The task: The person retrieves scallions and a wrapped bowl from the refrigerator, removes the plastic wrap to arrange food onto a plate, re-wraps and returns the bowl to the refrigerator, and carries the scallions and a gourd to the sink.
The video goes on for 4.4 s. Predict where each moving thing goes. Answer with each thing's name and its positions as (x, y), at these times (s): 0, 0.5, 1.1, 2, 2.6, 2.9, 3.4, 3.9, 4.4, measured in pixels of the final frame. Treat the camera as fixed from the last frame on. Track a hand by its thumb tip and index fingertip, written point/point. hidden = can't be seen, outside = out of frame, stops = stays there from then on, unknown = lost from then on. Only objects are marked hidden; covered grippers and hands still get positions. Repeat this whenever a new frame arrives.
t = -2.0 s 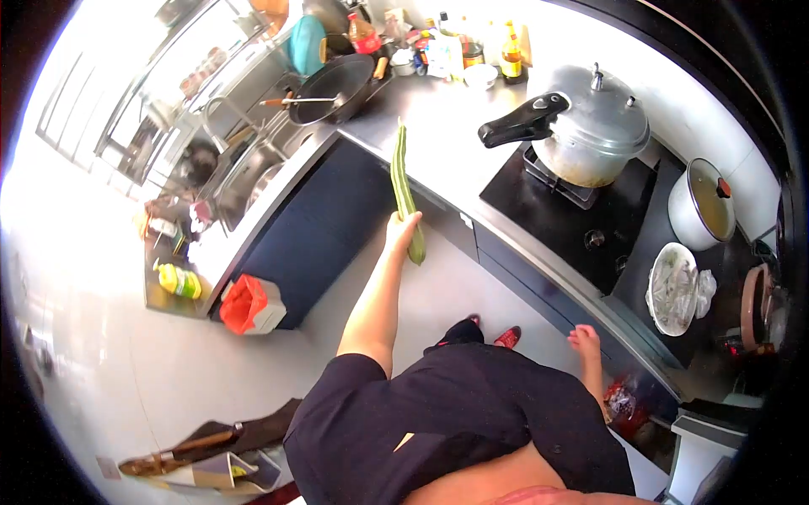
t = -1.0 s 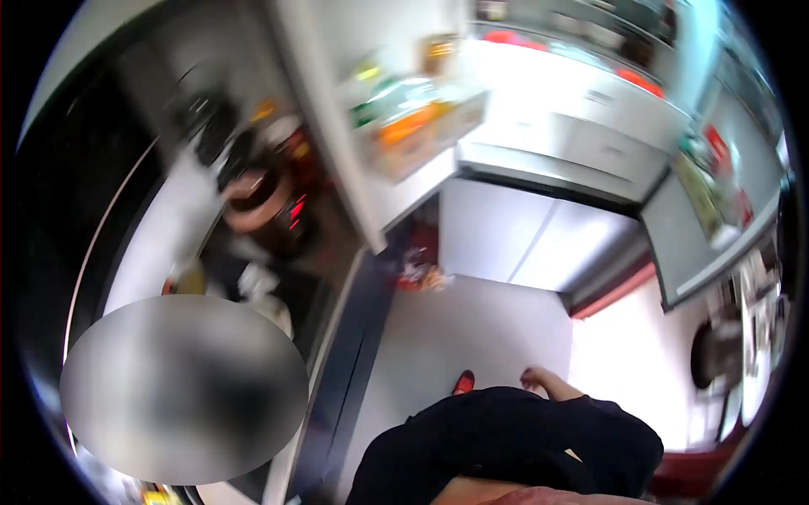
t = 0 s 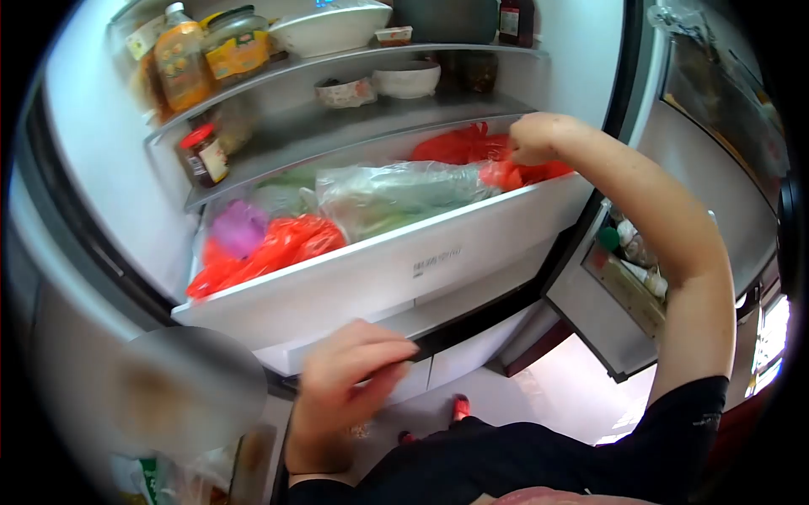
bunch of scallions: hidden hidden hidden hidden (414, 209) (414, 209) (384, 217) (376, 227) (397, 183)
large clear plastic bag: (402, 196) (427, 206) (416, 177) (462, 159) (369, 152) (340, 168) (350, 187) (350, 183) (348, 169)
plastic-wrapped bundle of greens: hidden (473, 185) (475, 115) (494, 136) (417, 163) (414, 124) (424, 156) stops
red plastic bag with black print: (525, 172) (527, 178) (545, 157) (525, 185) stops
left hand: (399, 362)/(407, 348) (451, 194)/(441, 174) (416, 153)/(424, 138) (453, 136)/(447, 126) (387, 230)/(400, 216) (381, 228)/(397, 213) (357, 240)/(367, 236) (359, 242)/(380, 222) (366, 234)/(386, 213)
right hand: (514, 160)/(519, 157) (508, 153)/(505, 154) (548, 109)/(545, 101) (466, 124)/(431, 112) (458, 154)/(436, 142) (440, 111)/(429, 102) (429, 202)/(420, 199) (402, 197)/(402, 205) (411, 156)/(414, 155)

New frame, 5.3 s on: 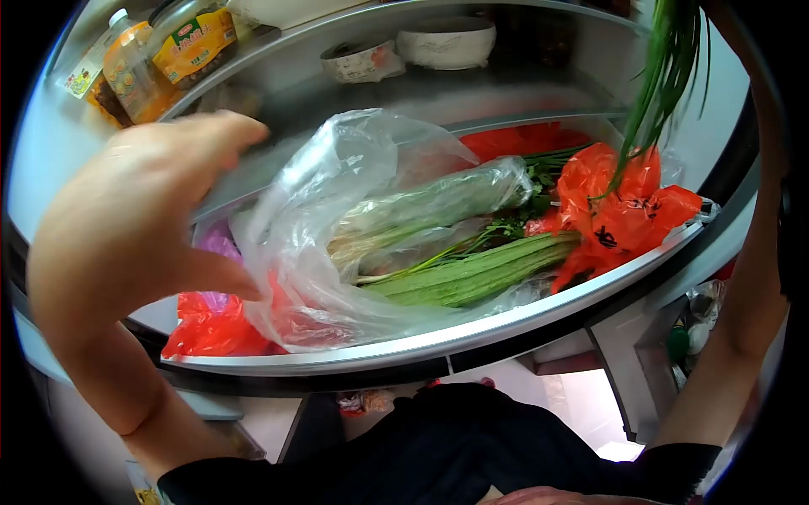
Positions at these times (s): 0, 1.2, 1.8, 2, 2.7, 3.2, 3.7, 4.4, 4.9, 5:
bunch of scallions: (670, 57) (589, 127) (696, 89) (700, 91) (678, 140) (685, 128) (667, 107) (536, 194) (547, 277) (562, 234)
large clear plastic bag: (329, 227) (421, 275) (395, 250) (396, 253) (436, 286) (425, 274) (432, 270) (432, 270) (454, 223) (439, 226)
plastic-wrapped bundle of greens: (442, 205) (553, 203) (520, 145) (534, 163) (577, 234) (563, 193) (573, 181) hidden hidden hidden
red plastic bag with black print: (617, 212) (617, 212) (652, 188) (653, 186) (652, 219) (639, 184) (645, 182) (567, 246) (557, 183) (548, 238)
left hand: (238, 285)/(251, 144) (534, 226)/(530, 195) (502, 181)/(501, 127) (513, 201)/(541, 132) (571, 234)/(604, 194) (554, 196)/(566, 154) (583, 163)/(590, 154) (438, 262)/(488, 249) (457, 300)/(469, 283) (460, 301)/(478, 280)
right hand: outside (588, 152)/(585, 141) (672, 99)/(677, 100) (697, 114)/(687, 96) (689, 158)/(662, 126) (689, 160)/(685, 138) (655, 125)/(668, 82) (550, 220)/(544, 218) (563, 270)/(547, 271) (597, 211)/(571, 208)

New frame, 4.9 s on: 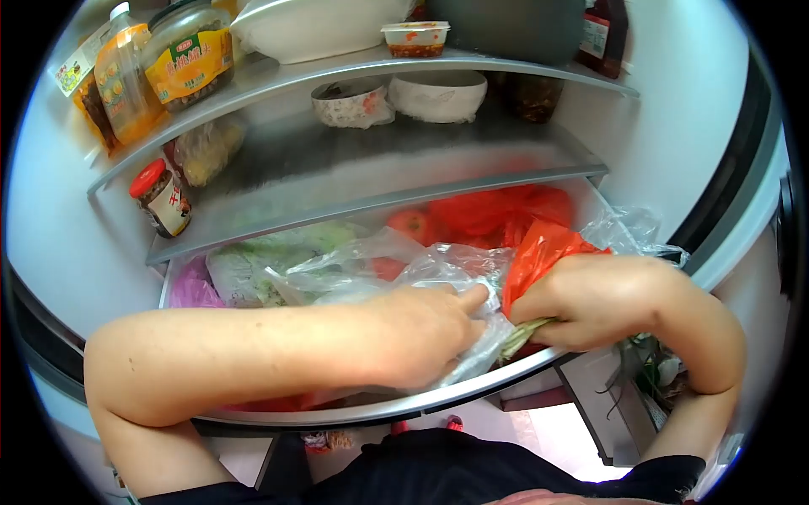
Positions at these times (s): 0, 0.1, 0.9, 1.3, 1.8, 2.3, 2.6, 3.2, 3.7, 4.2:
bunch of scallions: (528, 332) (543, 293) (409, 326) (403, 317) (395, 305) (438, 297) (332, 215) (254, 224) (305, 180) (303, 136)
large clear plastic bag: (436, 278) (421, 280) (377, 331) (352, 276) (365, 344) (343, 335) (328, 327) (290, 369) stops
red plastic bag with black print: (546, 252) (560, 285) stops
plain red plastic bag: (278, 403) (278, 403) (278, 403) (278, 403) (278, 403) (278, 403) (278, 403) (218, 306) (257, 263) (246, 240)
left hand: (449, 357)/(457, 340) (451, 358)/(465, 337) (361, 260)/(424, 189) (493, 408)/(439, 294) (436, 416)/(448, 365) (467, 419)/(417, 402) (453, 395)/(427, 381) (423, 406)/(415, 373) (422, 408)/(420, 375) (306, 420)/(271, 389)
right hand: (549, 330)/(532, 329) (581, 279)/(559, 276) (456, 334)/(434, 325) (458, 330)/(444, 327) (415, 318)/(384, 301) (449, 302)/(434, 299) (355, 246)/(333, 227) (262, 253)/(259, 250) (301, 212)/(295, 206) (299, 176)/(277, 140)

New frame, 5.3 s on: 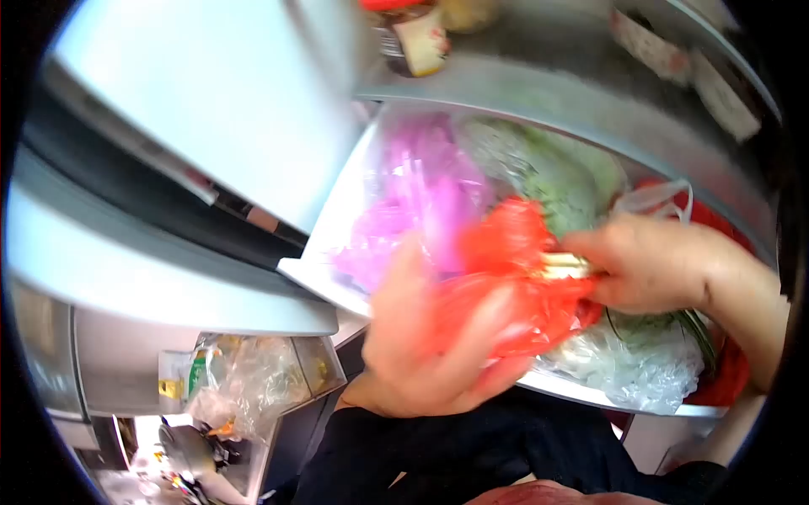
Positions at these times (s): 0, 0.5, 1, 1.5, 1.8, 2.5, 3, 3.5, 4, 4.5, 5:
bunch of scallions: (571, 266) (375, 275) (515, 281) (516, 284) (559, 202) (685, 214) hidden (756, 302) (729, 368) (686, 462) (653, 405)
wide white refrigerator drawer: (537, 381) (537, 381) (537, 381) (537, 381) (537, 381) (537, 381) (537, 381) (537, 381) (537, 381) (537, 381) (611, 388)
red plastic bag with black print: (727, 366) (727, 366) (727, 366) (727, 366) (727, 366) (727, 366) (727, 366) (743, 361) (712, 360) (746, 367) (746, 367)
plain red plastic bag: (518, 290) (567, 314) stops
purple plastic bag of vegetables: (417, 202) (410, 176) (485, 203) (483, 203) (467, 210) (478, 204) stops
left hand: (521, 347)/(488, 279) (529, 359)/(482, 329) (511, 370)/(493, 323) (506, 366)/(488, 319) (507, 363)/(488, 319) (559, 405)/(540, 350) (569, 414)/(539, 362) (556, 409)/(553, 367) (565, 400)/(518, 388) (563, 392)/(524, 389) (557, 394)/(522, 386)
right hand: (590, 293)/(584, 273) (405, 264)/(370, 251) (552, 274)/(545, 261) (547, 276)/(526, 264) (568, 211)/(516, 181) (683, 252)/(669, 178) unknown

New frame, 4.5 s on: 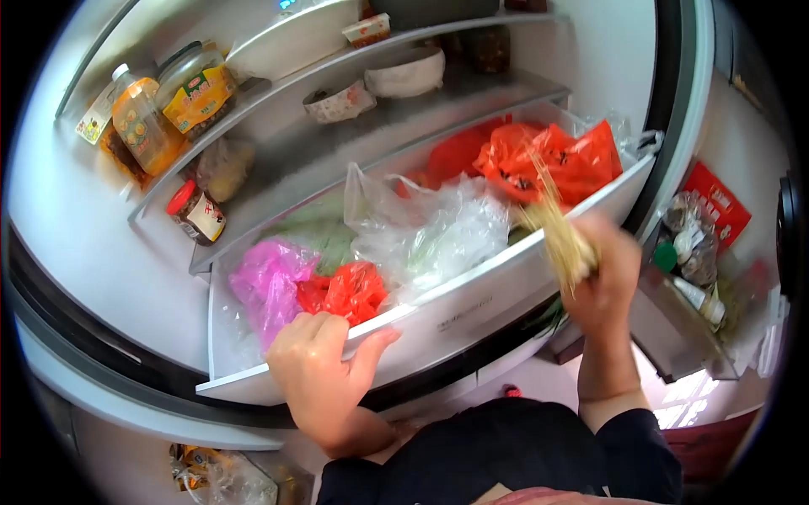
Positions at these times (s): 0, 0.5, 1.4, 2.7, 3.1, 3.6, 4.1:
bunch of scallions: (571, 252) (558, 282) (519, 230) (452, 472) outside hidden hidden
wide white refrigerator drawer: (455, 313) (459, 311) (428, 238) (392, 200) stops
left hand: (384, 333)/(340, 346) (385, 338)/(338, 345) (358, 240)/(326, 243) outside outside unknown
right hand: (556, 247)/(560, 223) (538, 287)/(560, 272) (512, 232)/(521, 218) (448, 482)/(450, 474) outside unknown

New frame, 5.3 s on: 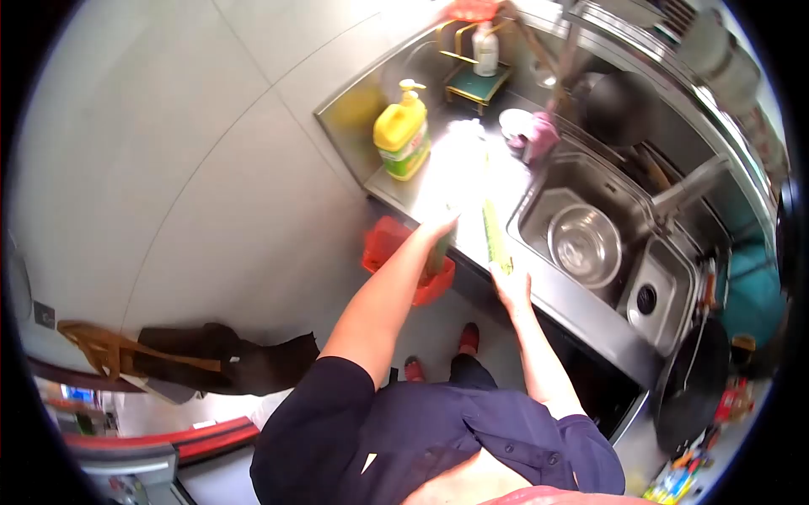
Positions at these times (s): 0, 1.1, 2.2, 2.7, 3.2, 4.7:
left hand: (462, 210)/(457, 201) (351, 503)/(352, 503) outside outside outside unknown
right hand: (493, 266)/(505, 255) (281, 478)/(280, 476) outside outside outside unknown

